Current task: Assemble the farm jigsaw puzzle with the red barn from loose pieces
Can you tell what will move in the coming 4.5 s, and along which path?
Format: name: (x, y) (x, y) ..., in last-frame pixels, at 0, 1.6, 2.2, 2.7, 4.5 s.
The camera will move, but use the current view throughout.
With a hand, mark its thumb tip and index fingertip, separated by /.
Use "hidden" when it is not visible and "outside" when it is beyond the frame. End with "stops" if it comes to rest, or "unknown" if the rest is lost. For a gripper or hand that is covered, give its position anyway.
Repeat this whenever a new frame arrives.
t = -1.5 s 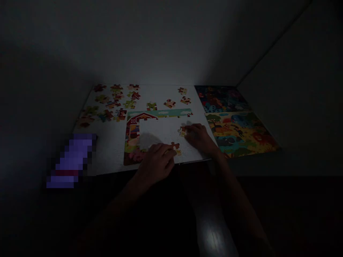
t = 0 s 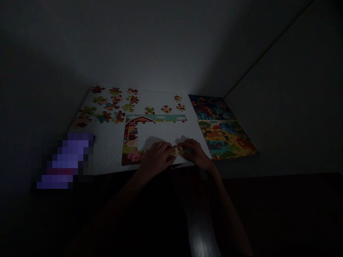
right hand: (183, 154)/(178, 145) (134, 156)/(126, 146) (185, 107)/(182, 104) (184, 110)/(181, 106) unknown

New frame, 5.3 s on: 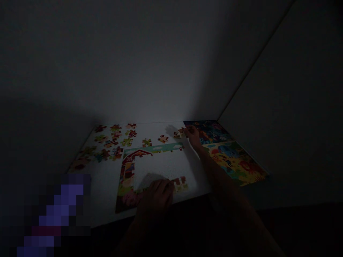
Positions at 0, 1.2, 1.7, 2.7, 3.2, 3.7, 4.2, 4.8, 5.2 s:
fence corner puzzle piece: (183, 131) (193, 178) (192, 179) (189, 179) (192, 179) (191, 180) (188, 182) stops
left hand: (169, 191)/(173, 187) (181, 188)/(185, 181) (182, 189)/(186, 182) (182, 190)/(186, 182) (182, 190)/(186, 182) (177, 182)/(182, 176) (147, 147)/(149, 144) (145, 143)/(146, 140) (145, 141)/(146, 139)
right hand: (184, 129)/(185, 128) (194, 174)/(192, 172) (193, 175)/(191, 173) (192, 176)/(191, 175) (197, 184)/(193, 181) stops

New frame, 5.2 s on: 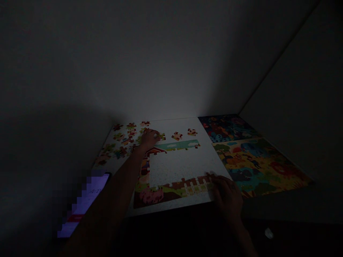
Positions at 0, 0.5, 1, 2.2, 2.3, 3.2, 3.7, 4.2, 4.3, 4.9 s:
green puzzle piece: (161, 136) (160, 135) (164, 136) (183, 154) (183, 155) (184, 155) (184, 158) (182, 159) stops
left hand: (159, 138)/(159, 136) (159, 137)/(158, 133) (162, 138)/(158, 135) (177, 155)/(175, 154) (176, 155)/(174, 154) (179, 157)/(175, 155) (179, 159)/(179, 160) (175, 159)/(177, 160) stops
right hand: (216, 185)/(212, 180) (215, 185)/(212, 180) (216, 183)/(211, 178) (217, 180)/(213, 177) (217, 180)/(214, 177) (193, 132)/(194, 129) (195, 135)/(195, 132) stops

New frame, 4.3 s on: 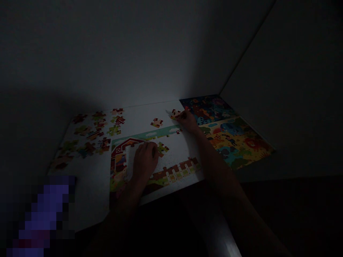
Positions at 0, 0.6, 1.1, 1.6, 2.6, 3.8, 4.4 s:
red and cream puzzle piece: (175, 114) (171, 120) (172, 129) (175, 140) (185, 153) (187, 154) (186, 155)
right hand: (177, 119)/(180, 117) (174, 120)/(177, 117) (173, 126)/(174, 123) (175, 135)/(173, 134) (184, 146)/(183, 145) (186, 148)/(183, 147) (186, 149)/(184, 149)

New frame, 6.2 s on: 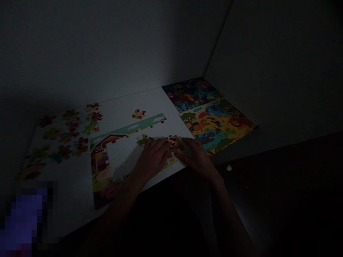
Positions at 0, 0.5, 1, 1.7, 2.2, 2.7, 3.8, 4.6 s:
orange and red puzzle piece: (139, 114) (139, 114) (139, 114) (139, 114) (138, 115) (138, 113) (159, 130) (159, 132)
left hand: (168, 151)/(172, 144) (170, 153)/(173, 146) (165, 149)/(169, 142) (122, 177)/(127, 168) (119, 181)/(125, 173) (119, 180)/(125, 173) (122, 178)/(125, 172) (122, 178)/(126, 172)
right hand: (177, 154)/(179, 139) (178, 151)/(177, 140) (179, 151)/(177, 143) (164, 133)/(162, 128) (135, 118)/(146, 112) (136, 118)/(143, 112) (160, 128)/(162, 124) (159, 130)/(160, 126)

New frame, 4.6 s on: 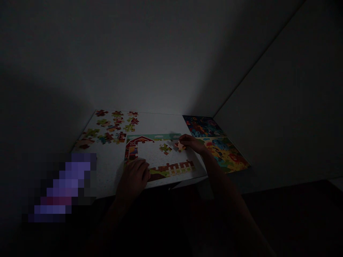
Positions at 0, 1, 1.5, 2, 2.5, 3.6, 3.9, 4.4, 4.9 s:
orange and red puzzle piece: (180, 145) (182, 146) (182, 145) (182, 144) (183, 143) (185, 145) (186, 146) (186, 149) (186, 149)
left hand: (148, 169)/(150, 166) (148, 168)/(149, 166) (148, 169)/(149, 165) (148, 169)/(150, 166) (149, 169)/(149, 166) (181, 148)/(180, 146) (181, 150)/(181, 148) (182, 152)/(183, 150) (182, 152)/(183, 150)
right hand: (181, 143)/(181, 141) (185, 154)/(183, 153) (184, 154)/(182, 153) (186, 154)/(184, 152) (189, 162)/(186, 160) stops

